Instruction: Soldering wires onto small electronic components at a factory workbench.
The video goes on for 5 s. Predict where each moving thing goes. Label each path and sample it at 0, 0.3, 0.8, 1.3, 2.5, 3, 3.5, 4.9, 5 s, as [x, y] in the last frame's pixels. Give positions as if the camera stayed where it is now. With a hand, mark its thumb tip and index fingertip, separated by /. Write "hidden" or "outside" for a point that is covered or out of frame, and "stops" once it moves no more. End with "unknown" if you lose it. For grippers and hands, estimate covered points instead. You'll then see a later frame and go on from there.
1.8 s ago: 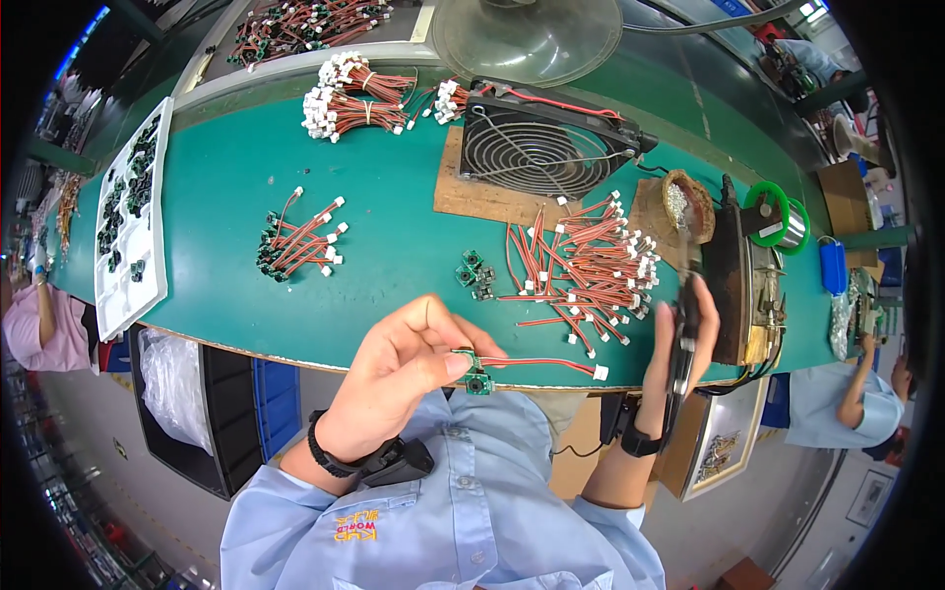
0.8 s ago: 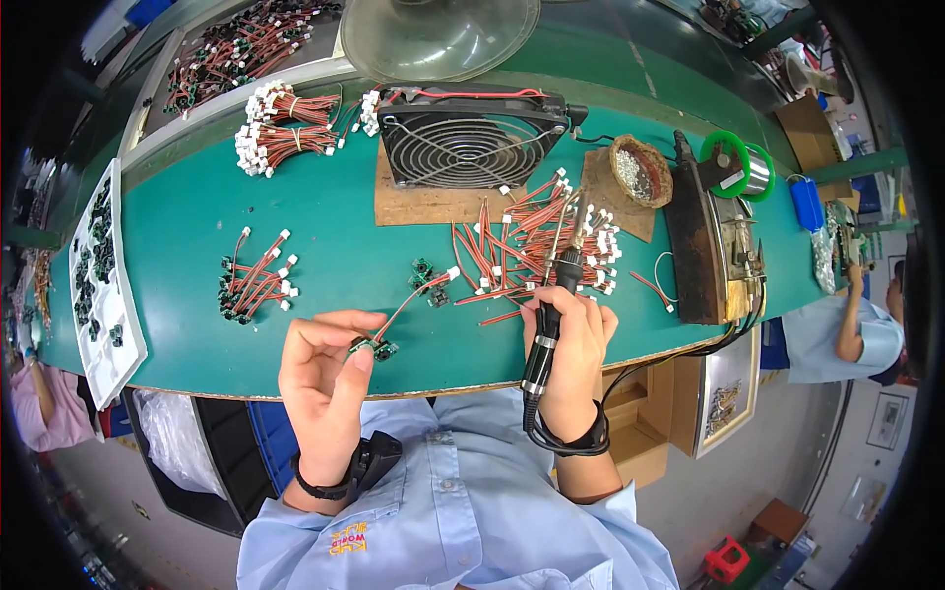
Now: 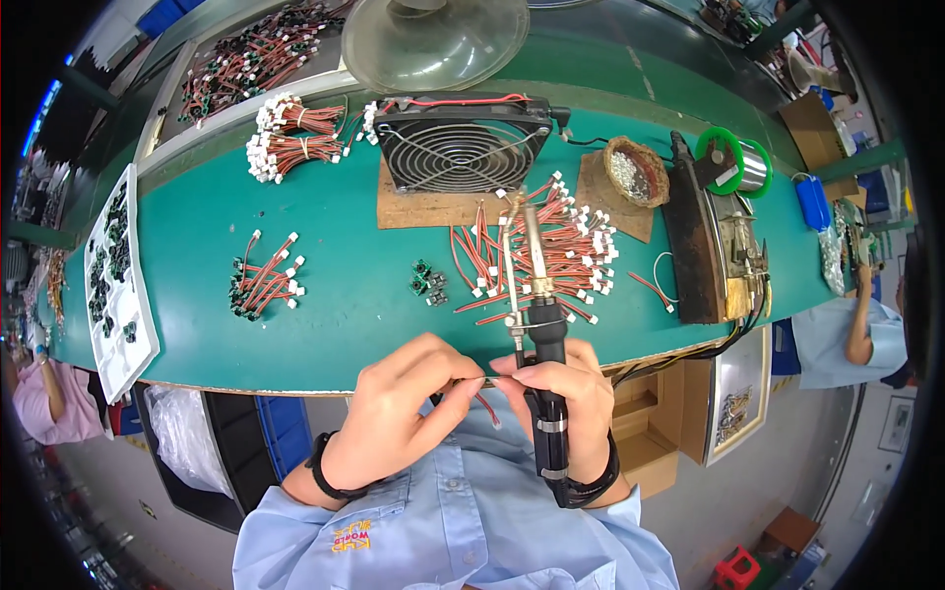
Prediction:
black soldering iron with solder feed tube: [548, 336] [557, 326] [559, 324] [524, 327] [512, 315] [547, 312] [599, 347] [538, 428] [538, 428]
small green circuit board with red lead: [440, 395] [444, 383] [452, 361] [445, 374] [444, 370] [455, 372] [425, 333] stops
red and black wire with white plug: [492, 379] [506, 377] [495, 384] [478, 399] [475, 389] [506, 382] [484, 323] [463, 317] [462, 317]
left hand: [468, 385]/[473, 375] [467, 380]/[472, 370] [443, 359]/[448, 331] [420, 362]/[447, 343] [425, 364]/[436, 341] [448, 370]/[448, 353] [418, 330]/[420, 326] [419, 337]/[410, 337] [420, 336]/[408, 337]
right hand: [498, 384]/[529, 371] [502, 381]/[542, 354] [495, 390]/[548, 351] [463, 403]/[509, 378] [463, 390]/[508, 361] [485, 389]/[531, 345] [542, 423]/[599, 362] [524, 470]/[546, 434] [523, 470]/[545, 434]

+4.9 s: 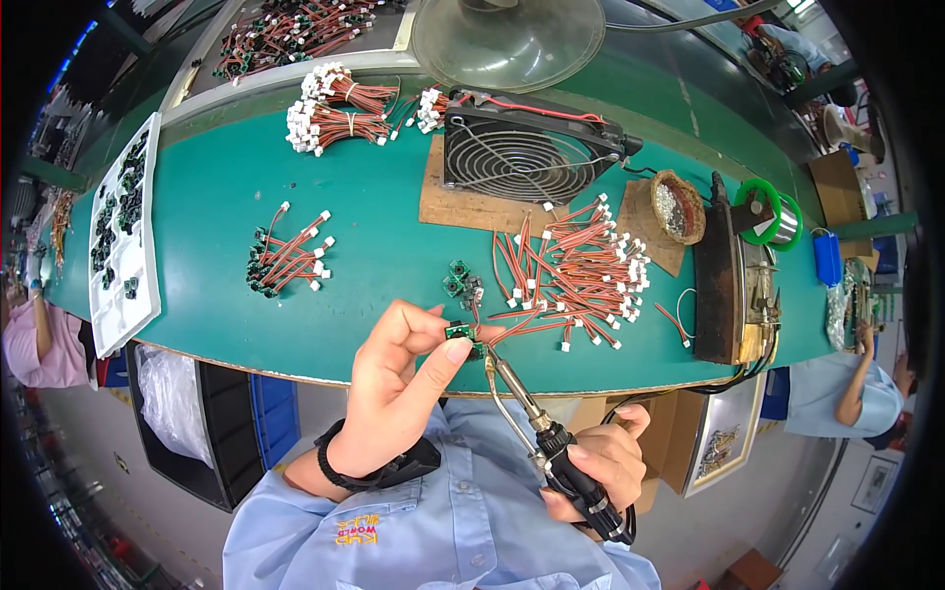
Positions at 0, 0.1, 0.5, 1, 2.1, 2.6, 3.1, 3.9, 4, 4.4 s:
black soldering iron with solder feed tube: [557, 445] [556, 445] [556, 449] [554, 451] [581, 448] [551, 446] [552, 449] [678, 357] [674, 339] [670, 331]
small green circuit board with red lead: [464, 338] [463, 338] [463, 337] [462, 335] [454, 332] [455, 336] [457, 337] [368, 315] [350, 312] [266, 281]
red and black wire with white plug: [509, 330] [509, 330] [510, 330] [509, 328] [502, 323] [505, 325] [506, 326] [422, 290] [408, 286] [307, 265]
left hand: [457, 343]/[445, 341] [458, 342]/[444, 341] [458, 341]/[443, 341] [459, 341]/[444, 340] [443, 330]/[439, 330] [449, 340]/[437, 341] [452, 340]/[438, 341] [353, 323]/[355, 307] [326, 314]/[327, 297] [260, 293]/[256, 277]
right hand: [535, 484]/[566, 452] [533, 484]/[565, 453] [531, 486]/[563, 454] [535, 489]/[568, 457] [556, 477]/[599, 437] [529, 485]/[555, 455] [525, 488]/[553, 458] [637, 355]/[680, 329] [648, 337]/[688, 312] [637, 339]/[682, 315]

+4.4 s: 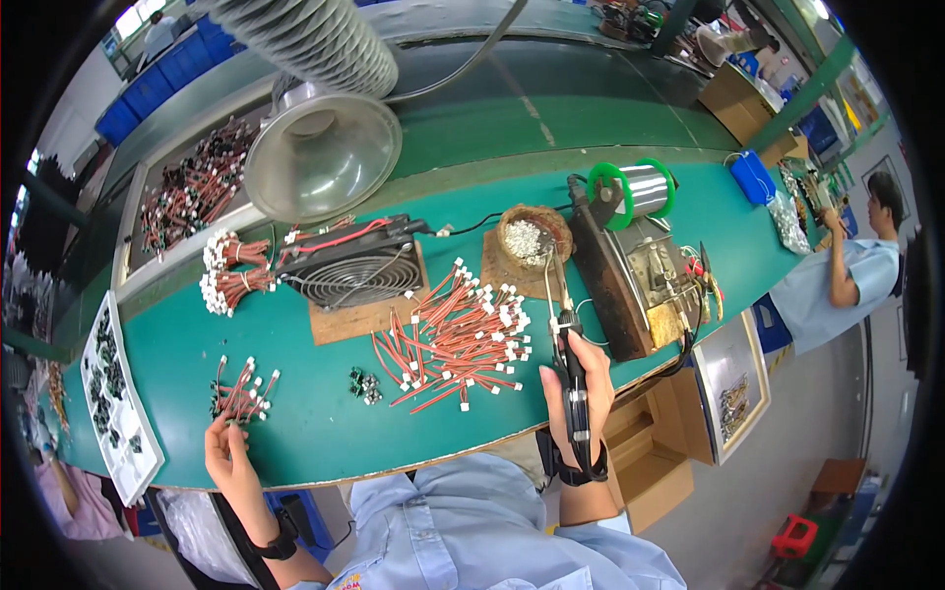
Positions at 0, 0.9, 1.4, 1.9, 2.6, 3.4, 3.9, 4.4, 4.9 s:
black soldering iron with solder feed tube: [570, 351] [439, 367] [435, 366] [538, 444] [526, 437] [558, 431] [560, 436] [587, 418] [546, 410]
left hand: [231, 429]/[225, 418] [453, 393]/[472, 365] [449, 382]/[470, 356] [538, 473]/[551, 444] [530, 462]/[531, 433] [580, 484]/[538, 460] [586, 484]/[540, 462] [504, 468]/[500, 446] [394, 408]/[390, 400]
right hand: [544, 371]/[572, 334] [461, 516]/[461, 457] [593, 509]/[518, 547] [554, 452]/[529, 428] [554, 460]/[526, 424] [540, 488]/[561, 422] [549, 487]/[588, 419] [575, 463]/[604, 412] [516, 448]/[540, 429]

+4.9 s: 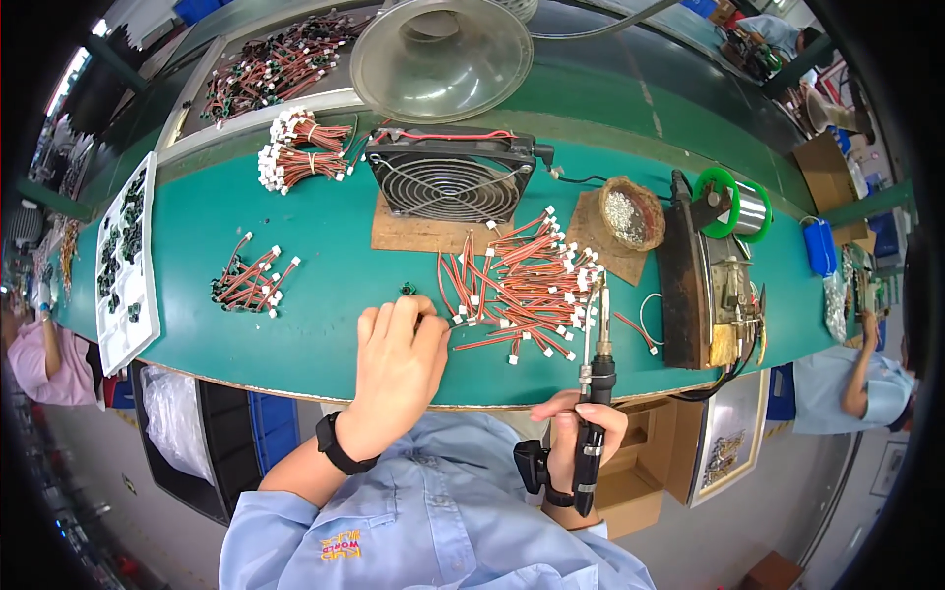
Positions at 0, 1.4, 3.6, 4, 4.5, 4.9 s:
black soldering iron with solder feed tube: [598, 389] [571, 386] [455, 372] stops
red and black wire with white plug: [484, 342] [484, 342] [417, 437] stops
left hand: [437, 339]/[437, 330] [427, 392]/[427, 388] [370, 419]/[395, 408] unknown
right hand: [555, 419]/[587, 407] [507, 419]/[543, 414] [402, 440]/[431, 415] stops

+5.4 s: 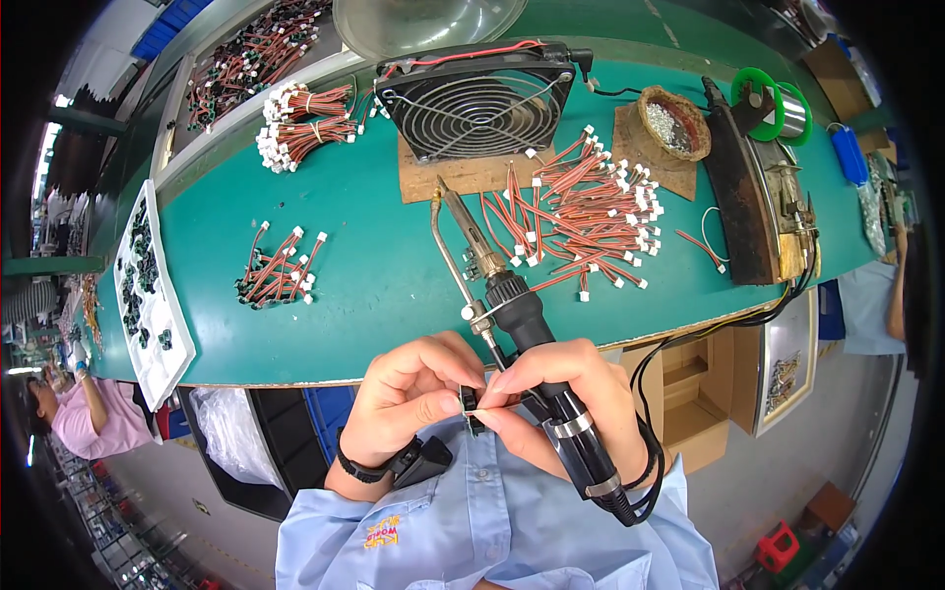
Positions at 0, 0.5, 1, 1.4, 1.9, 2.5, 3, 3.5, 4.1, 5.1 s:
black soldering iron with solder feed tube: [521, 317] [564, 304] [587, 408] [565, 411] [568, 410] [573, 408] [576, 410] [575, 414] [650, 371] [575, 308]
small green circuit board: [471, 409] [487, 396] [453, 332] [452, 329] [454, 330] [459, 330] [458, 329] [457, 330] [465, 339] [356, 342]
red and black wire with white plug: [499, 406] [531, 380] [502, 287] [501, 286] [506, 288] [509, 288] [509, 287] [511, 284] [527, 301] [391, 286]
left hand: [451, 408]/[465, 383] [478, 402]/[472, 378] [448, 336]/[429, 326] [451, 335]/[432, 328] [454, 336]/[435, 330] [459, 337]/[441, 329] [460, 338]/[439, 330] [459, 336]/[437, 328] [453, 335]/[441, 328] [348, 342]/[336, 339]
right hand: [483, 416]/[509, 375] [507, 395]/[538, 355] [563, 454]/[600, 402] [550, 455]/[569, 418] [554, 455]/[573, 418] [559, 450]/[577, 414] [559, 451]/[578, 417] [559, 461]/[581, 422] [612, 419]/[661, 372] [543, 342]/[537, 320]

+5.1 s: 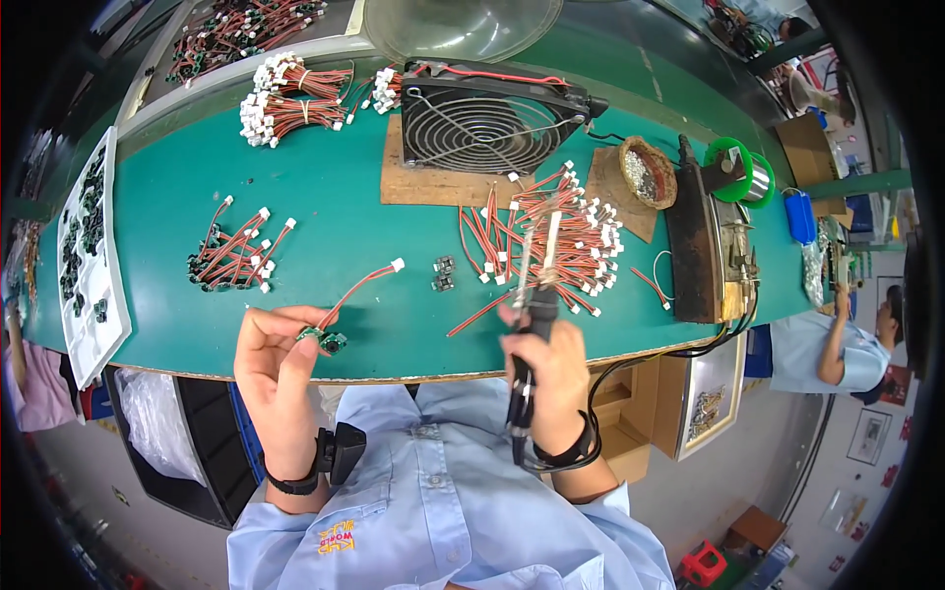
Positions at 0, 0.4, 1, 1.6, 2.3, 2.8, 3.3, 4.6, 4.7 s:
black soldering iron with solder feed tube: [536, 327] [485, 323] [540, 332] [533, 341] [567, 324] [554, 316] [523, 326] stops
small green circuit board: [322, 339] [336, 363] [441, 398] [440, 389] [438, 377] [448, 372] [448, 377] stops
red and black wire with white plug: [359, 285] [383, 338] [464, 407] [472, 389] [483, 367] [487, 354] [470, 368] stops
red and black wire with white plug: [478, 314] [461, 328] [470, 371] [485, 390] [489, 377] [492, 388] [468, 411] stops
left hand: [314, 338]/[302, 334] [331, 359]/[318, 338] [434, 391]/[441, 375] [456, 401]/[464, 391] [452, 390]/[458, 369] [446, 379]/[448, 335] [427, 366]/[453, 342] [425, 375]/[449, 350] [425, 375]/[449, 350]
right hand: [500, 356]/[500, 335] [483, 354]/[470, 338] [495, 370]/[515, 361] [502, 400]/[516, 371] [502, 384]/[555, 349] [495, 393]/[553, 345] [467, 414]/[523, 377] [472, 419]/[510, 372] [469, 414]/[513, 376]

